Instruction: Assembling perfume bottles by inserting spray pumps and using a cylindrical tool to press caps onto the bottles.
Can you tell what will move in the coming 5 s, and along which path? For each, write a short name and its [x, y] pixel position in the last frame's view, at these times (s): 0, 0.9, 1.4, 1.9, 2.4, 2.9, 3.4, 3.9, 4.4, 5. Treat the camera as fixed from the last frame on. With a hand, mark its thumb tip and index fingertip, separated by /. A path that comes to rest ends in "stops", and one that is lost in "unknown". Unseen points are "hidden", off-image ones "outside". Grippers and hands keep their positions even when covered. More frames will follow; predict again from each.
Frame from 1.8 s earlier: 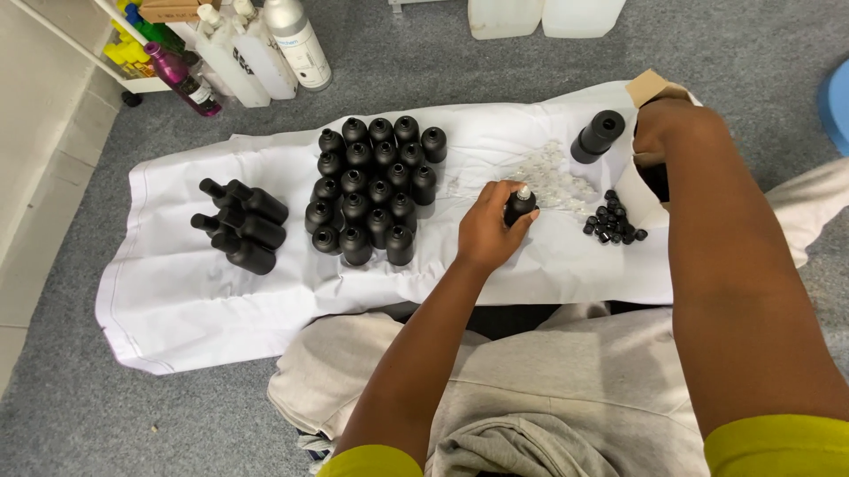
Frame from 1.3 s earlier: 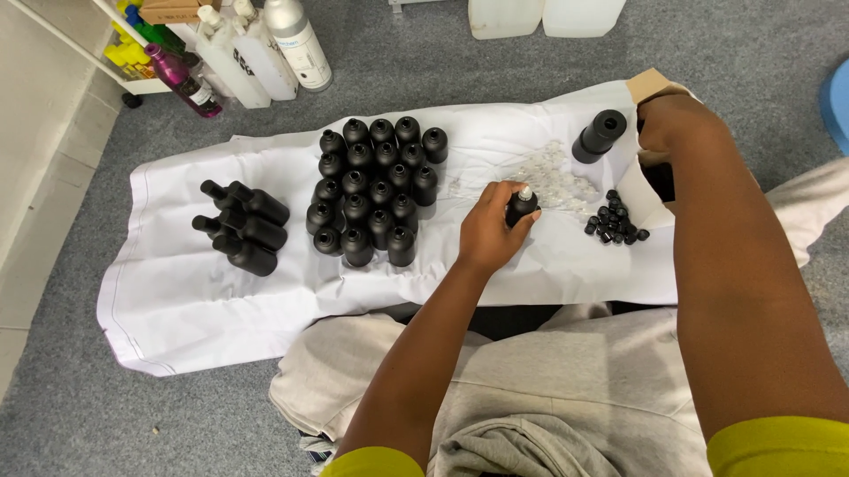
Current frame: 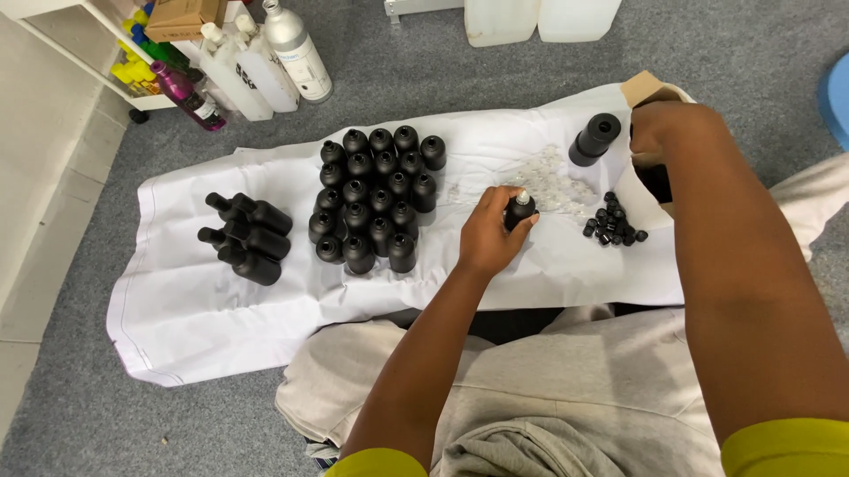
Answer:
small black collar cap: hidden hidden [678, 90] [676, 111] [682, 97] [682, 67] [601, 89] [553, 148] [532, 182] [526, 192]
right hand: [643, 154]/[633, 144] [649, 157]/[639, 139] [677, 106]/[665, 107] [682, 100]/[672, 110] [695, 85]/[665, 86] [696, 62]/[672, 44] [599, 104]/[605, 80] [563, 159]/[556, 136] [534, 191]/[531, 173] [533, 191]/[525, 183]

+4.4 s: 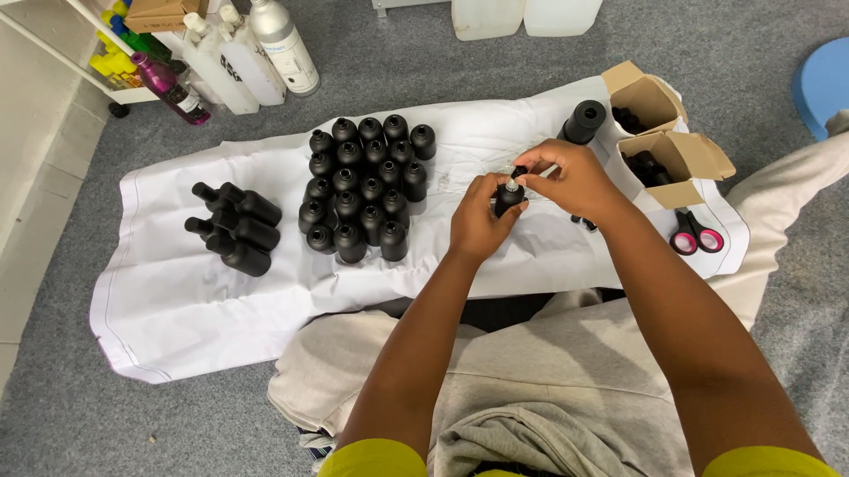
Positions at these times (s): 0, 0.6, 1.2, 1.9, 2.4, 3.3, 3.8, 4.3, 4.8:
left hand: [520, 206]/[508, 184] [520, 207]/[508, 185] [518, 207]/[506, 185] [520, 208]/[505, 185] [519, 208]/[505, 186] [517, 206]/[502, 183] [519, 206]/[506, 180] [521, 198]/[510, 173] [514, 189]/[509, 176]
right hand: [520, 181]/[518, 164] [519, 182]/[512, 174] [515, 185]/[507, 175] [513, 185]/[506, 176] [513, 185]/[506, 174] [537, 170]/[524, 155] [526, 185]/[512, 167] stops

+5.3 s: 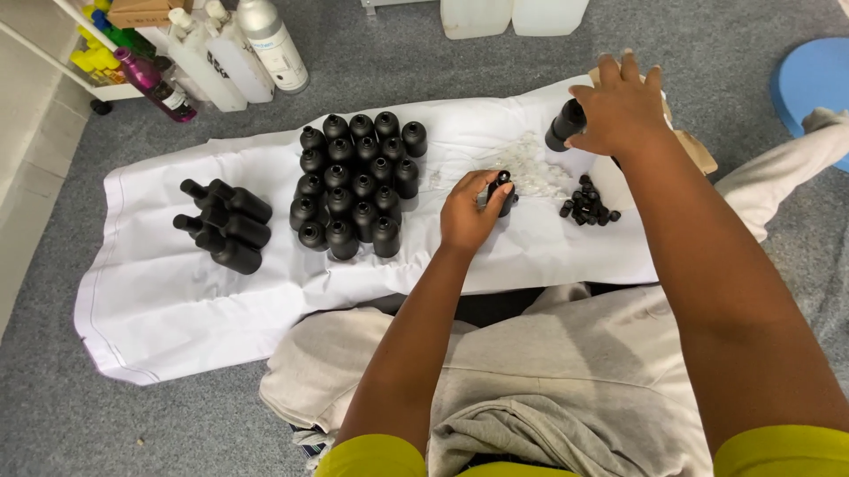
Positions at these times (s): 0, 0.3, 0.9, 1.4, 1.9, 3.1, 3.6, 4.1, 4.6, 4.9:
black cylindrical pressing tool: [566, 125] [565, 110] [551, 117] [521, 151] [509, 161] [517, 176] [518, 169] [518, 171] [521, 169] [528, 172]
left hand: [509, 189]/[500, 176] [513, 190]/[505, 177] [510, 191]/[501, 178] [509, 188]/[505, 178] [505, 194]/[505, 182] [536, 228]/[512, 213] [530, 220]/[509, 220] stops
right hand: [576, 144]/[578, 86] [569, 126]/[583, 89] [595, 79]/[561, 84] [539, 110]/[535, 108] [517, 121]/[510, 137] [501, 140]/[506, 152] [509, 139]/[510, 153] [509, 144]/[509, 157] [515, 146]/[515, 157] [523, 149]/[523, 161]

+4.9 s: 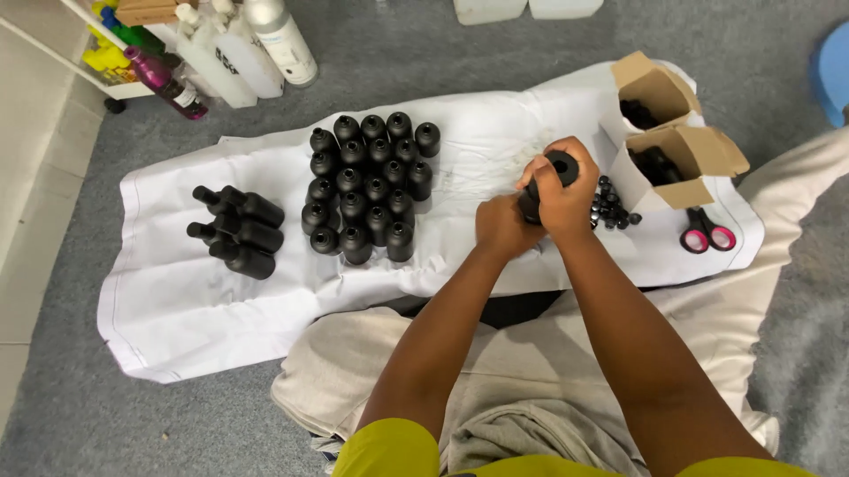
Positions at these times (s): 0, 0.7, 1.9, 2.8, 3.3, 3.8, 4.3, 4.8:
black perfume bottle with spray pump: hidden [535, 231] [528, 193] [526, 192] [529, 192] [530, 192] [539, 199] [541, 201]
black cylindrical pressing tool: [547, 186] [551, 187] [533, 132] [535, 134] [540, 136] [539, 133] [567, 144] [565, 156]
left hand: [542, 223]/[525, 225] [548, 230]/[538, 196] [556, 199]/[547, 197] [552, 202]/[545, 202] [547, 201]/[542, 196] [549, 201]/[544, 192] [557, 212]/[555, 192] [557, 215]/[557, 197]
right hand: [541, 158]/[541, 170] [546, 153]/[543, 169] [510, 114]/[527, 100] [518, 116]/[532, 102] [525, 119]/[540, 102] [531, 96]/[536, 96] [575, 114]/[571, 117] [555, 140]/[565, 137]

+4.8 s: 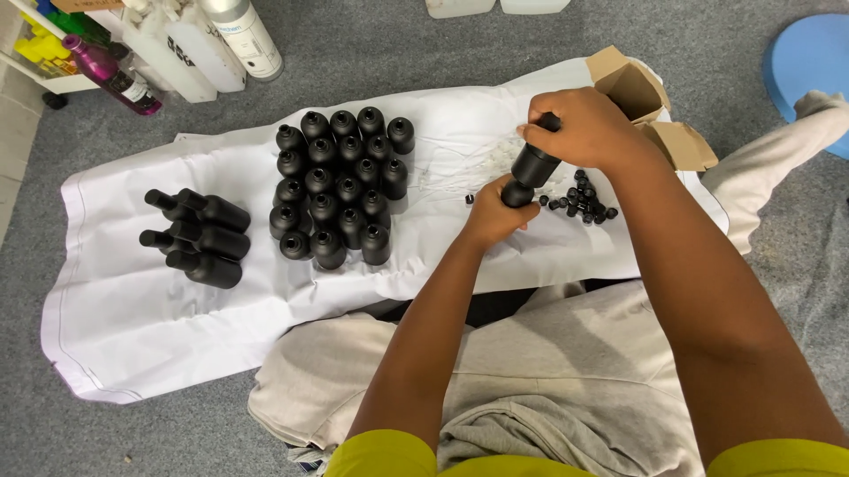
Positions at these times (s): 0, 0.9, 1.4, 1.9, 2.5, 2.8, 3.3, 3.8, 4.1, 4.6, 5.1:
black perfume bottle with spray pump: [516, 196] [484, 179] [487, 169] [479, 168] [478, 167] [478, 166] [496, 146] [524, 154] [527, 164] [529, 177] [513, 179]
black cylindrical pressing tool: [539, 151] [556, 178] [527, 192] [505, 186] [505, 189] [511, 183] [552, 126] [556, 89] [559, 94] [548, 107] [521, 111]
left hand: [532, 210]/[531, 192] [485, 154]/[479, 163] [473, 131]/[472, 147] [471, 137]/[471, 155] [470, 134]/[472, 153] [462, 132]/[472, 150] [476, 137]/[482, 136] [519, 140]/[529, 127] [521, 146]/[541, 142] [550, 180]/[555, 165] [526, 178]/[531, 168]
right hand: [528, 134]/[537, 132] [544, 202]/[540, 160] [513, 206]/[510, 168] [493, 199]/[498, 162] [498, 190]/[506, 166] [504, 181]/[509, 163] [567, 107]/[570, 100] [567, 38]/[565, 55] [566, 42]/[566, 59] [542, 64]/[540, 58] [508, 91]/[514, 73]

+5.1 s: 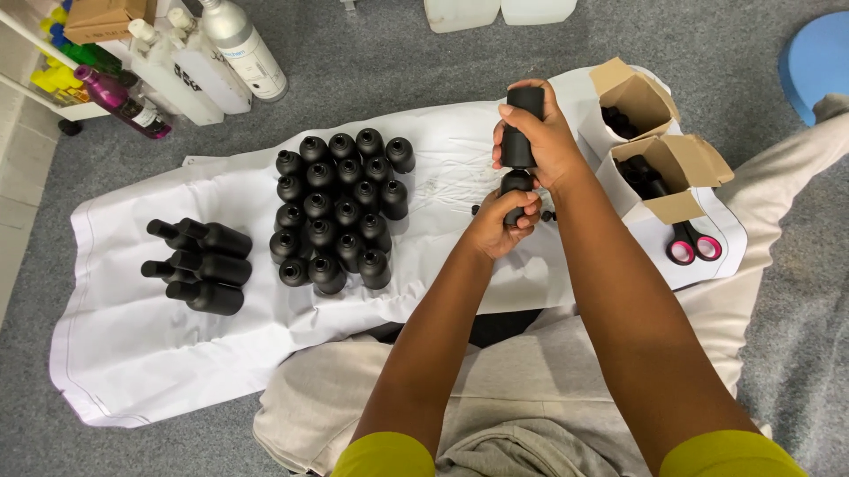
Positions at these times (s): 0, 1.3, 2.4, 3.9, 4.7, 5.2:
black cylindrical pressing tool: [521, 127] [511, 135] [516, 136] stops
left hand: [529, 196]/[534, 185] [530, 193]/[527, 185] [531, 199]/[529, 196] [526, 211]/[532, 203] stops
right hand: [507, 108]/[513, 89] [494, 105]/[500, 101] [500, 111]/[510, 108] stops

